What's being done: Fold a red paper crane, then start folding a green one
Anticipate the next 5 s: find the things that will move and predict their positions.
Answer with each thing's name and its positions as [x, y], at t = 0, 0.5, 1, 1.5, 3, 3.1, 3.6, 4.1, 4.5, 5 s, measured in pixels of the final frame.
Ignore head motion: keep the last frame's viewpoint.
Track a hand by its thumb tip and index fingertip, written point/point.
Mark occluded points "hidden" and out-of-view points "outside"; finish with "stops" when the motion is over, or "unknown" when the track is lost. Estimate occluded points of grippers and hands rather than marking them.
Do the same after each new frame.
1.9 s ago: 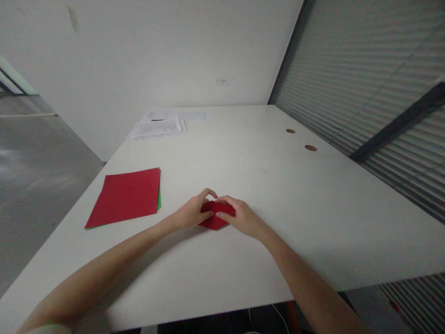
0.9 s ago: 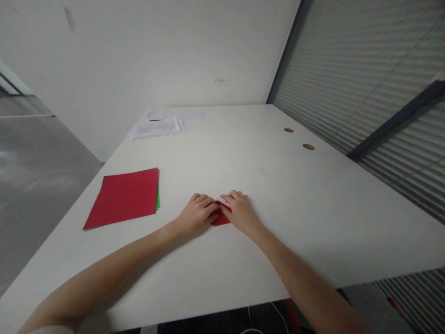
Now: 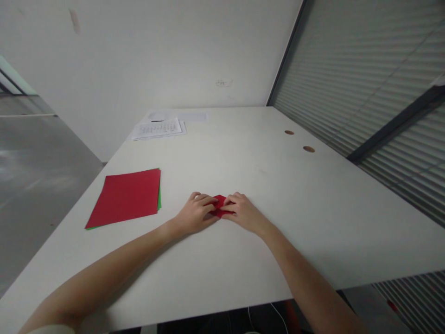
left hand: [219, 217]/[217, 212] [214, 211]/[214, 212] [213, 207]/[213, 208] [215, 202]/[214, 207] [214, 203]/[209, 206] [214, 203]/[209, 206] [213, 203]/[209, 204] [211, 204]/[210, 204] [208, 203]/[213, 204] [227, 226]/[223, 212]
right hand: [221, 215]/[218, 211] [220, 213]/[217, 211] [222, 204]/[225, 207] [222, 199]/[227, 204] stops

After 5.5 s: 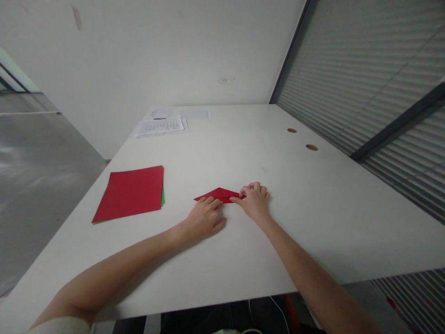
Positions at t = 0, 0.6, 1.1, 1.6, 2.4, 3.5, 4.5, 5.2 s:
left hand: [226, 220]/[224, 210] [222, 208]/[219, 198] [217, 210]/[219, 207] [217, 205]/[216, 206] [216, 201]/[218, 202] [216, 200]/[212, 205] [211, 207]/[217, 207] [212, 212]/[216, 208]
right hand: [232, 195]/[240, 198] [230, 206]/[218, 204] [222, 207]/[219, 205] [222, 201]/[221, 204] [221, 199]/[225, 202] stops

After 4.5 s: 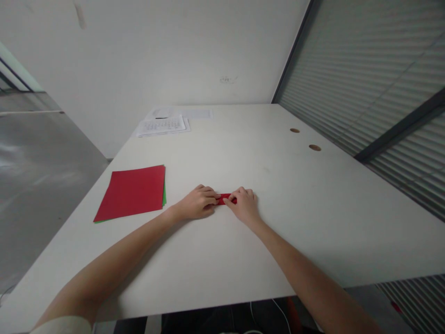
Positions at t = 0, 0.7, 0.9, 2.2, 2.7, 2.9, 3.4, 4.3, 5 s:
left hand: [214, 207]/[220, 207] [215, 212]/[219, 208] [216, 215]/[218, 210] [215, 202]/[223, 198] [218, 198]/[221, 199] [222, 201]/[224, 197] [218, 206]/[220, 207] [218, 207]/[218, 208] [206, 206]/[218, 208]
right hand: [224, 199]/[229, 202] [225, 199]/[229, 202] [224, 198]/[229, 202] [225, 200]/[230, 203] [225, 199]/[229, 202] [224, 198]/[229, 203] [225, 196]/[231, 202] [232, 197]/[239, 201] [232, 207]/[220, 206]

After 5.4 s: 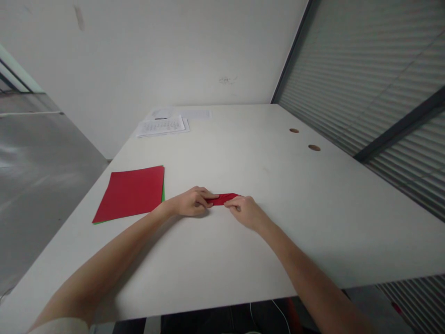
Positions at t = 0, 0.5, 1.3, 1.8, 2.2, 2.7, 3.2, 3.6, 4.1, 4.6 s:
partly folded red origami paper: [220, 199] [220, 199] [219, 200] [228, 191] [224, 200] stops
left hand: [207, 207]/[212, 213] [208, 209]/[205, 215] [212, 207]/[211, 212] [215, 189]/[207, 176] [225, 199]/[221, 200] [226, 199]/[221, 200] [226, 197]/[226, 197] [221, 193]/[215, 189] [224, 196]/[221, 191] [225, 198]/[221, 191]
right hand: [232, 205]/[222, 209] [229, 209]/[217, 210] [227, 200]/[222, 191] [228, 195]/[233, 192] [225, 196]/[226, 199] [225, 195]/[227, 200] [226, 194]/[232, 199] [232, 188]/[228, 196] [227, 195]/[229, 198] [227, 194]/[228, 199]

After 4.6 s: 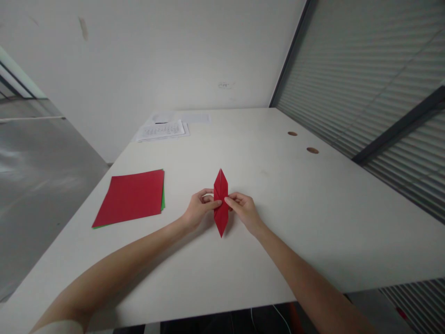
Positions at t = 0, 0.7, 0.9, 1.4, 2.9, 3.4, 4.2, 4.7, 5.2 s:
partly folded red origami paper: [221, 202] [221, 203] [218, 199] [220, 204] [223, 209] [222, 208] [224, 200] [227, 210] [228, 212]
left hand: [222, 202]/[218, 194] [224, 201]/[223, 205] [222, 199]/[222, 201] [224, 202]/[223, 205] [226, 207]/[227, 213] [226, 206]/[226, 210] [218, 195]/[218, 205] [225, 210]/[217, 219] [225, 213]/[216, 226]
right hand: [224, 198]/[225, 202] [224, 200]/[225, 202] [223, 200]/[229, 211] [222, 203]/[232, 218] [224, 204]/[234, 219] [226, 201]/[232, 217] [225, 201]/[228, 215] [221, 205]/[224, 208] [223, 204]/[224, 207]

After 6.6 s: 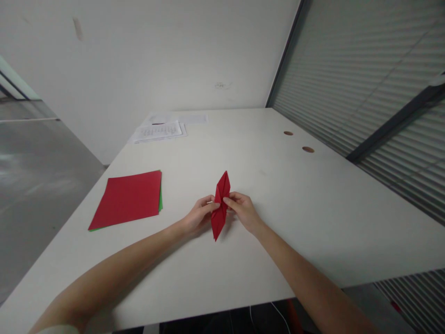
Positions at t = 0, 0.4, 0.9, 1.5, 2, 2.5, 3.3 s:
partly folded red origami paper: [220, 205] [216, 205] [218, 201] [219, 201] [218, 201] [216, 198] [216, 197]
left hand: [221, 204]/[221, 202] [219, 202]/[212, 206] [217, 197]/[213, 203] [218, 199]/[224, 201] [217, 199]/[222, 201] [219, 204]/[219, 200] [217, 200]/[217, 202]
right hand: [224, 197]/[223, 198] [220, 203]/[222, 206] [222, 201]/[222, 197] [217, 204]/[220, 201] [220, 201]/[221, 201] [220, 206]/[220, 207] [220, 204]/[215, 206]

